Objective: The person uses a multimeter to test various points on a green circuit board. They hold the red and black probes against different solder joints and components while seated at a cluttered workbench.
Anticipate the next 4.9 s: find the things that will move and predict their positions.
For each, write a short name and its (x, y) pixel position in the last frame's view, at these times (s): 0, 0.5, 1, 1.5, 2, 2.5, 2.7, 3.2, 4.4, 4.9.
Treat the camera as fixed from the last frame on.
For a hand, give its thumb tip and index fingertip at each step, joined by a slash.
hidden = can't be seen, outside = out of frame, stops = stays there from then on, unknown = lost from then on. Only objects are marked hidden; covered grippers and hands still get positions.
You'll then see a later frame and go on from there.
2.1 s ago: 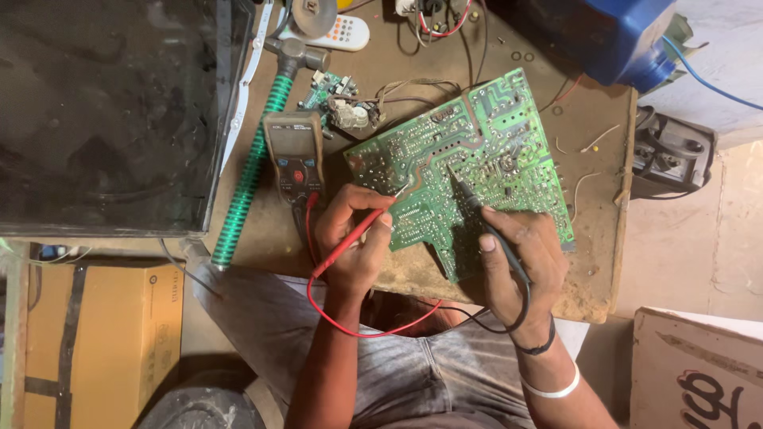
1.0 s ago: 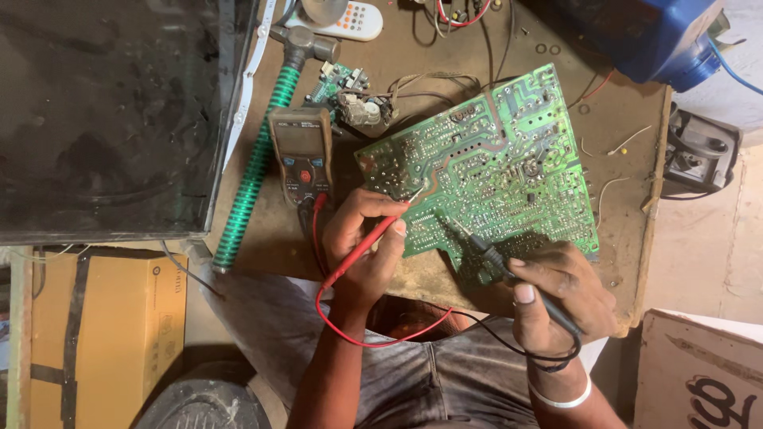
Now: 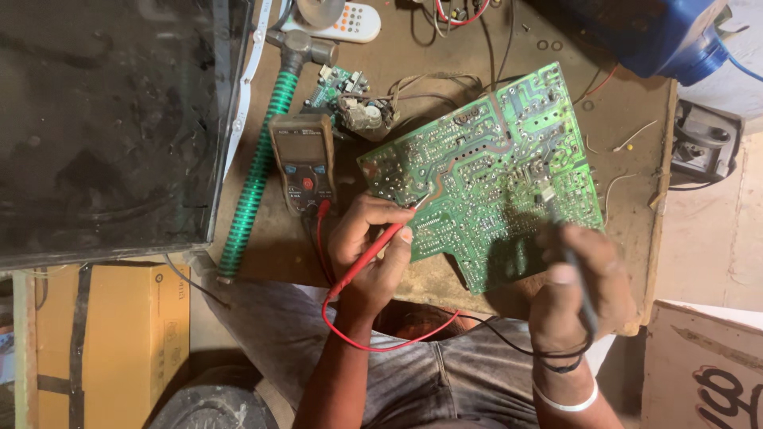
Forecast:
red multimeter probe: (371, 253) (374, 252) (371, 256) (367, 264) (370, 251) (375, 246) (373, 249) (374, 246) (368, 220) (374, 226)
black multimeter probe: (570, 260) (522, 284) (519, 280) (513, 283) (525, 278) (522, 285) (520, 285) (514, 287) (549, 308) (523, 306)
left hand: (406, 227)/(405, 214) (406, 228)/(407, 214) (406, 234)/(405, 219) (401, 234)/(402, 221) (404, 227)/(405, 213) (408, 227)/(409, 215) (408, 228)/(410, 214) (407, 225)/(407, 213) (378, 222)/(369, 209) unknown
right hand: (565, 263)/(573, 232) (492, 253)/(509, 241) (489, 249)/(500, 239) (481, 258)/(494, 248) (497, 244)/(508, 235) (491, 246)/(500, 243) (497, 245)/(504, 241) (489, 250)/(496, 247) (524, 271)/(534, 260) (499, 267)/(510, 254)

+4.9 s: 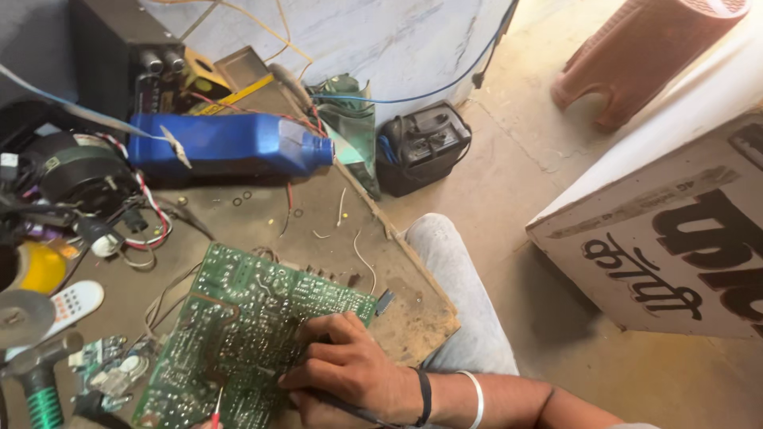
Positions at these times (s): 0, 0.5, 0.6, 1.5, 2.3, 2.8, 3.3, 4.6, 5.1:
black multimeter probe: (336, 403) (333, 393) (337, 385) (304, 358) (305, 362) (303, 360) (304, 360) (299, 370) (362, 335)
right hand: (299, 394)/(286, 385) (301, 382)/(285, 370) (301, 380)/(284, 361) (296, 361)/(280, 339) (292, 365)/(281, 343) (292, 365)/(279, 341) (292, 362)/(278, 341) (293, 377)/(277, 339) (334, 390)/(322, 317)

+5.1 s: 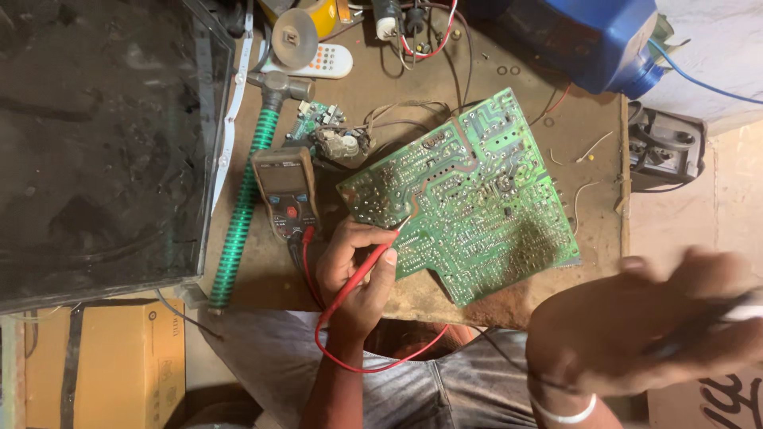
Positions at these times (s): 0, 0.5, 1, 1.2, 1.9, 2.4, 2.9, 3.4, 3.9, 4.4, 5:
black multimeter probe: (703, 322) (455, 293) (542, 303) (639, 369) (484, 303) (486, 307) (488, 307) (491, 287) (460, 284) (455, 294) (478, 279)
right hand: (586, 327)/(649, 263) (443, 300)/(429, 266) (531, 309)/(506, 263) (627, 392)/(598, 324) (453, 292)/(454, 273) (453, 295)/(455, 275) (453, 296)/(453, 277) (446, 290)/(465, 253) (429, 289)/(437, 248) (431, 285)/(426, 253) (437, 277)/(454, 230)

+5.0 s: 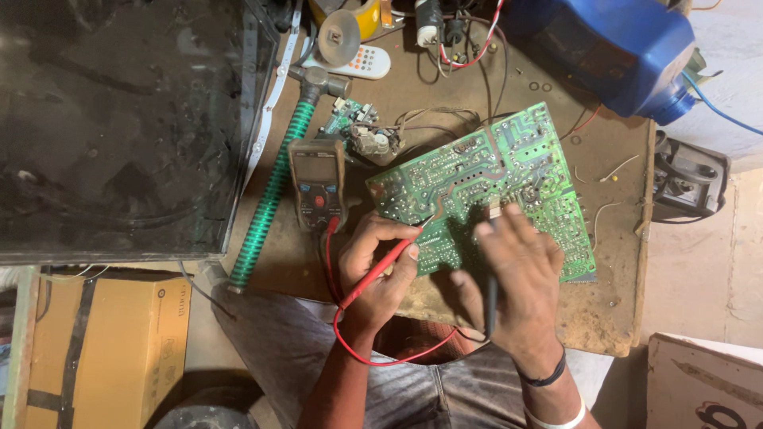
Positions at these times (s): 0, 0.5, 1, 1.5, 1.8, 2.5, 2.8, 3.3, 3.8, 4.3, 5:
black multimeter probe: (492, 276) (473, 283) (473, 281) (483, 292) (508, 333) (589, 277) (564, 299) (612, 283) (587, 276) (595, 278) (588, 281)
right hand: (451, 272)/(474, 227) (447, 272)/(450, 240) (448, 273)/(452, 243) (455, 279)/(458, 257) (471, 335)/(455, 314) (592, 281)/(609, 222) (547, 266)/(558, 245) (575, 243)/(582, 240) (557, 230)/(564, 227) (576, 231)/(578, 234) (554, 229)/(557, 230)

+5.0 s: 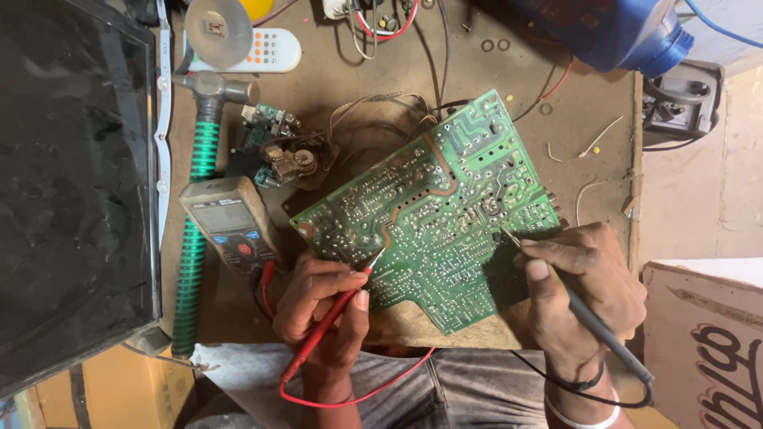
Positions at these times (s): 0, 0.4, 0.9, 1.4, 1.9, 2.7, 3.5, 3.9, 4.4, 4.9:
black multimeter probe: (579, 310) (576, 314) (574, 311) (575, 311) (553, 313) (549, 313) (551, 315) (555, 313) (551, 316) (523, 330)
right hand: (531, 248)/(535, 243) (526, 249)/(529, 248) (525, 251)/(527, 249) (524, 253)/(528, 247) (506, 257)/(510, 250) (506, 259)/(508, 250) (510, 259)/(514, 251) (510, 257)/(516, 248) (507, 260)/(511, 254) (479, 275)/(483, 268)

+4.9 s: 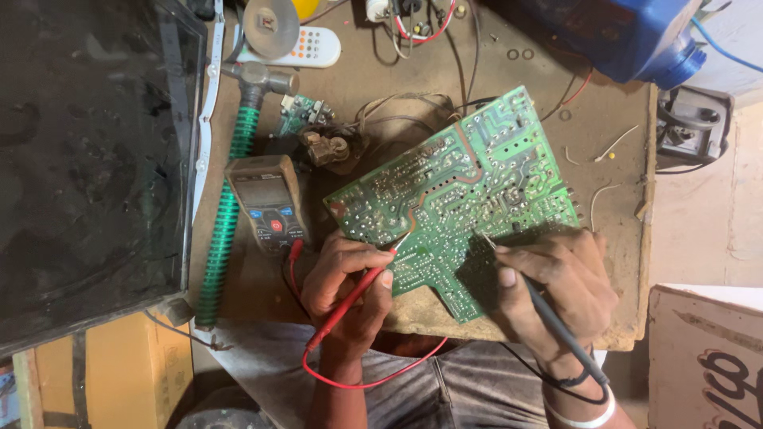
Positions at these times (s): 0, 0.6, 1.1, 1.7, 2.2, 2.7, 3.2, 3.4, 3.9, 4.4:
black multimeter probe: (544, 310) (531, 302) (526, 305) (524, 300) (525, 303) (534, 300) stops
right hand: (503, 256)/(506, 250) (489, 251)/(493, 241) (483, 256)/(487, 247) (481, 253)/(484, 241) (479, 258)/(485, 245) (492, 249)/(498, 239) (491, 254)/(495, 245) (484, 260)/(488, 251) (493, 256)/(498, 242) (491, 259)/(498, 244)

